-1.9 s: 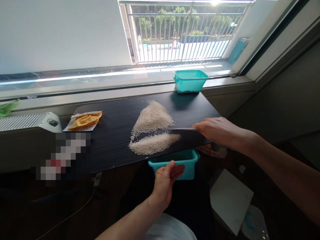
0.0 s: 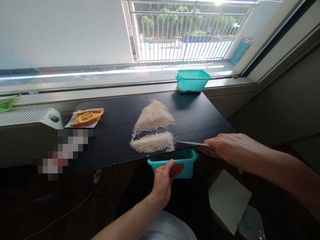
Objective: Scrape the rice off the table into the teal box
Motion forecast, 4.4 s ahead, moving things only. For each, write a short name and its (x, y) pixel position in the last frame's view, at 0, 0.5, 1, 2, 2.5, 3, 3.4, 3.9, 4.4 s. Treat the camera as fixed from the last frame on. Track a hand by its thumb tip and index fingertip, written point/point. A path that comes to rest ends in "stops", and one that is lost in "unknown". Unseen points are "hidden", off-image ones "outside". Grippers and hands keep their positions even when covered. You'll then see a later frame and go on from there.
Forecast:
teal plastic box: (174, 163) (170, 164) (170, 163) (168, 164) (168, 163) (163, 164) (159, 165) stops
white slotted plastic scraper: (193, 144) (180, 129) (190, 149) (185, 139) (187, 151) (180, 137) (168, 132) (175, 141) (170, 135)
left hand: (175, 158)/(179, 163) (171, 159)/(175, 164) (171, 158)/(175, 164) (169, 159)/(173, 164) (169, 158)/(173, 164) (165, 159)/(169, 165) (161, 159)/(166, 165) stops
right hand: (215, 147)/(215, 152) (197, 130)/(197, 136) (210, 153)/(209, 160) (203, 139)/(203, 145) (208, 153)/(206, 159) (198, 139)/(199, 145) (184, 134)/(184, 140) (197, 143)/(195, 151) (188, 135)/(188, 142)

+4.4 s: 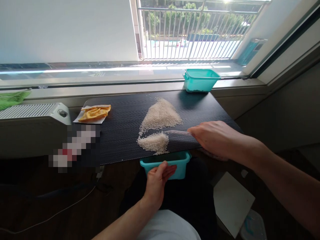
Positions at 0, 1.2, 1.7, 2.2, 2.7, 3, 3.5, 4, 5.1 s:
teal plastic box: (166, 165) (161, 167) (153, 167) (152, 168) (147, 169) (146, 170) (141, 171) (137, 174) (136, 202)
white slotted plastic scraper: (179, 135) hidden (163, 138) (163, 138) (157, 147) (154, 152) (143, 153) (127, 151) (214, 110)
pile of white rice: (160, 123) hidden (160, 122) (159, 121) (160, 118) (160, 118) (160, 116) stops
left hand: (169, 159)/(172, 165) (164, 161)/(168, 167) (156, 161)/(161, 166) (154, 163)/(159, 168) (150, 164)/(156, 169) (148, 164)/(154, 169) (144, 164)/(150, 169) (140, 168)/(145, 173) (118, 207)/(123, 209)

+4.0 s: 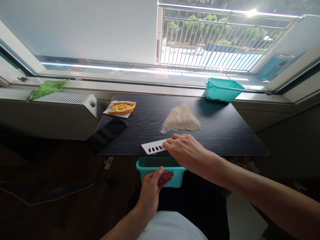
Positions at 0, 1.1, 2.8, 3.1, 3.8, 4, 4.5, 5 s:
teal plastic box: (162, 170) (172, 193) (156, 100) (156, 100) (151, 105) (165, 145) (220, 203) (202, 183)
white slotted plastic scraper: (155, 147) (247, 121) hidden (236, 127) (234, 128) (234, 127) (218, 117) (204, 125)
left hand: (166, 165)/(168, 171) (162, 194)/(163, 197) (112, 129)/(104, 116) (146, 106)/(144, 108) (136, 105)/(136, 105) (141, 138)/(140, 133) (200, 186)/(194, 187) (186, 172)/(182, 175)
right hand: (173, 149)/(171, 152) (256, 130)/(247, 125) unknown

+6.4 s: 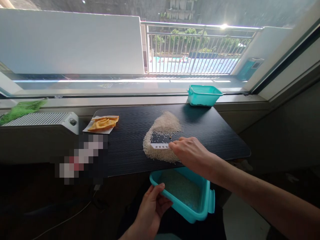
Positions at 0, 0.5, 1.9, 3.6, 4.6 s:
teal plastic box: (182, 193) (175, 191) (169, 191) (164, 188) (166, 189)
white slotted plastic scraper: (161, 146) (146, 132) (169, 139) (194, 120) (199, 120)
pile of white rice: (163, 136) (162, 143) (165, 145) (166, 143) (167, 142)
left hand: (164, 184)/(160, 186) (157, 184)/(153, 186) (154, 186)/(150, 192) (148, 183)/(142, 185) (149, 189)/(146, 191)
right hand: (177, 150)/(175, 153) (159, 134)/(158, 137) (180, 140)/(177, 136) (198, 117)/(197, 116) (173, 138)/(171, 143)

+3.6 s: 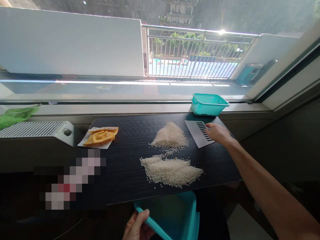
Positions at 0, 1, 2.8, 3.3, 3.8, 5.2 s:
teal plastic box: (169, 215) (171, 218) (180, 217) (177, 217) (179, 219) (195, 217)
white slotted plastic scraper: (200, 133) (206, 135) (199, 130) (199, 128) (200, 124) (215, 180)
left hand: (150, 209)/(143, 211) (152, 219)/(148, 222) (161, 212)/(156, 217) (158, 212)/(152, 217) (160, 215)/(156, 219) (178, 214)/(175, 217)
right hand: (204, 129)/(203, 128) (178, 155)/(175, 160) (195, 135)/(203, 128) unknown

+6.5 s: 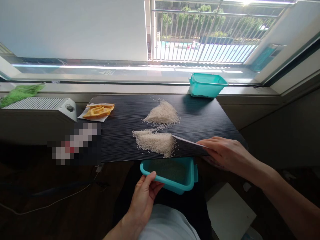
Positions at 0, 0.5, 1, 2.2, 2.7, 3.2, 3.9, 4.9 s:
teal plastic box: (169, 174) (169, 174) (167, 173) (165, 174) (161, 173) (160, 174) (158, 174) (154, 173)
white slotted plastic scraper: (190, 144) (191, 149) (188, 150) (183, 161) (179, 144) (181, 144) (174, 165) (170, 148)
pile of white rice: (158, 134) (158, 133) (157, 134) (156, 134) (155, 133) (155, 133) (154, 132) (151, 131)
left hand: (156, 172)/(153, 173) (155, 172)/(153, 172) (153, 172)/(152, 172) (152, 172)/(150, 171) (148, 172)/(145, 172) (147, 173)/(145, 172) (147, 172)/(144, 171) (140, 173)/(138, 172)
right hand: (205, 146)/(196, 148) (208, 153)/(196, 154) (203, 155)/(196, 160) (202, 165)/(194, 170) (194, 146)/(187, 150) (195, 146)/(187, 148) (193, 170)/(185, 176) (183, 150)/(178, 154)

